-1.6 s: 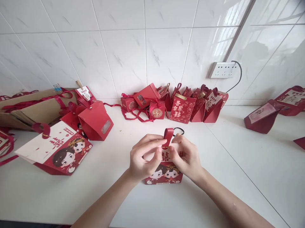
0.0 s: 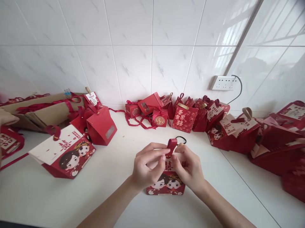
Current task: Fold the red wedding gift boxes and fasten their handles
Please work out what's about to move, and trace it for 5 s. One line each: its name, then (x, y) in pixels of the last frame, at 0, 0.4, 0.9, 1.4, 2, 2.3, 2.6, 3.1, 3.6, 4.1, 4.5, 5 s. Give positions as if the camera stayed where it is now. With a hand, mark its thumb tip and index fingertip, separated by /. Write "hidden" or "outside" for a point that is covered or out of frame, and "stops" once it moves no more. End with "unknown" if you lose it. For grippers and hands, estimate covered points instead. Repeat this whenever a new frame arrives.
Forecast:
red and white cartoon couple gift box: (165, 176) (166, 179) (167, 177) (162, 164) (173, 130) (173, 132) (176, 136) (170, 132) (168, 140) (173, 128) (172, 132) (174, 140)
left hand: (165, 155)/(174, 150) (167, 157)/(173, 150) (164, 155)/(173, 149) (154, 142)/(153, 135) (154, 135)/(145, 125) (171, 152)/(165, 137) (169, 158)/(163, 134) (155, 134)/(155, 131) (155, 133)/(164, 139) (165, 143)/(166, 134) (171, 155)/(173, 140) (168, 153)/(166, 140)
right hand: (174, 153)/(177, 161) (173, 155)/(173, 160) (173, 155)/(174, 158) (174, 155)/(174, 157) (185, 134)/(179, 133) (182, 137)/(177, 135) (180, 143)/(181, 135) (180, 138)/(175, 137) (180, 141)/(178, 149) (187, 136)/(179, 132) (190, 137)/(185, 133) (193, 138)/(186, 131)

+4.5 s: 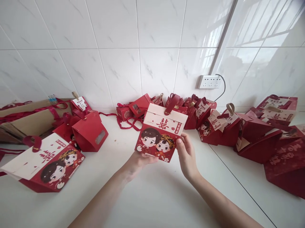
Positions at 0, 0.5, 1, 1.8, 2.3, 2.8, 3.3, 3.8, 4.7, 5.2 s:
red and white cartoon couple gift box: (161, 133) (163, 141) (164, 142) (161, 134) (153, 141) (160, 131) (165, 142) (164, 145) (164, 139) (163, 152)
left hand: (161, 156)/(162, 141) (158, 154)/(156, 141) (156, 155)/(153, 144) (140, 137)/(147, 133) (150, 145)/(151, 136) (142, 137)/(142, 139) (158, 163)/(151, 144) (140, 137)/(150, 134) (155, 157)/(161, 147) (159, 191)/(164, 184)
right hand: (178, 136)/(173, 133) (181, 137)/(175, 131) (181, 141)/(176, 129) (170, 142)/(165, 144) (169, 139)/(161, 145) (170, 140)/(167, 143) (175, 144)/(171, 140) (163, 159)/(157, 146) (182, 143)/(175, 138) (186, 140)/(178, 144)

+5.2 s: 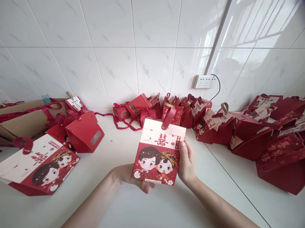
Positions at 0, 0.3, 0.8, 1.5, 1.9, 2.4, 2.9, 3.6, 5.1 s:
red and white cartoon couple gift box: (158, 153) (161, 147) (163, 148) (163, 153) (106, 126) (69, 170) (58, 161) stops
red and white cartoon couple gift box: (206, 127) (206, 127) (206, 127) (206, 127) (206, 127) (206, 127) (206, 127) (203, 117) (149, 171)
left hand: (155, 191)/(160, 184) (152, 172)/(161, 161) (141, 147)/(154, 145) (158, 163)/(157, 148) (110, 131)/(98, 130) (73, 179)/(56, 177) unknown
right hand: (181, 140)/(174, 143) (183, 135)/(178, 132) (200, 153)/(192, 158) (171, 135)/(169, 130) (155, 156)/(151, 155) (155, 156)/(153, 161) (154, 153)/(153, 155) (209, 126)/(208, 118) (155, 155)/(151, 152)

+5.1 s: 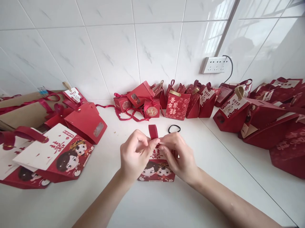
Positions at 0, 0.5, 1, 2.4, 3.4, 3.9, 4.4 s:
red and white cartoon couple gift box: (157, 164) (159, 166) (161, 166) (174, 126) (108, 114) (78, 172) (67, 166)
left hand: (156, 141)/(149, 145) (154, 145)/(163, 137) (154, 146)/(164, 136) (164, 149)/(158, 126) (110, 128)/(89, 123) (81, 185)/(53, 187) (71, 176)/(29, 177)
right hand: (163, 147)/(159, 145) (165, 145)/(163, 146) (166, 145)/(166, 146) (175, 126)/(175, 126) (160, 149)/(157, 143) (157, 159)/(156, 165) (156, 159)/(157, 167)

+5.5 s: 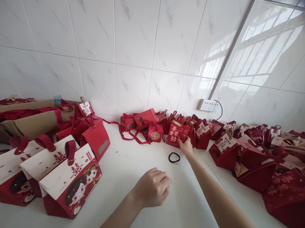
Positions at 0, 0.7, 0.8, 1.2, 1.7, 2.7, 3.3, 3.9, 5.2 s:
red floral gift box with gold handle: hidden (164, 173) (166, 175) (189, 183) (189, 181) (185, 183) (184, 182) (184, 183) (189, 183)
left hand: (164, 183)/(170, 187) (155, 158)/(148, 146) (156, 158)/(150, 150) (166, 167)/(158, 169) (166, 168)/(167, 168) (167, 167)/(169, 163) (165, 168)/(171, 163) (164, 168)/(172, 163) (162, 165)/(170, 162)

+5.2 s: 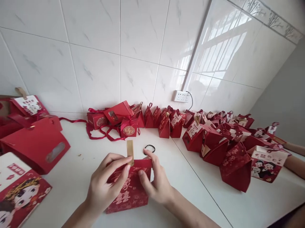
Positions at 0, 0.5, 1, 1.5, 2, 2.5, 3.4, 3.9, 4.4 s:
red floral gift box with gold handle: (129, 187) (129, 186) (131, 184) (126, 174) (142, 146) (148, 150) (146, 151) (145, 158) (132, 157)
left hand: (125, 164)/(133, 159) (126, 167)/(123, 155) (130, 163)/(129, 165) (111, 153)/(112, 154) (130, 157)/(126, 147) (134, 169)/(128, 153) (135, 171)/(129, 154) (135, 183)/(124, 150) (127, 163)/(120, 151)
right hand: (142, 172)/(143, 152) (142, 172)/(145, 151) (142, 174)/(145, 151) (137, 174)/(136, 161) (151, 149)/(147, 149) (153, 156)/(140, 150) (150, 163)/(149, 161) unknown

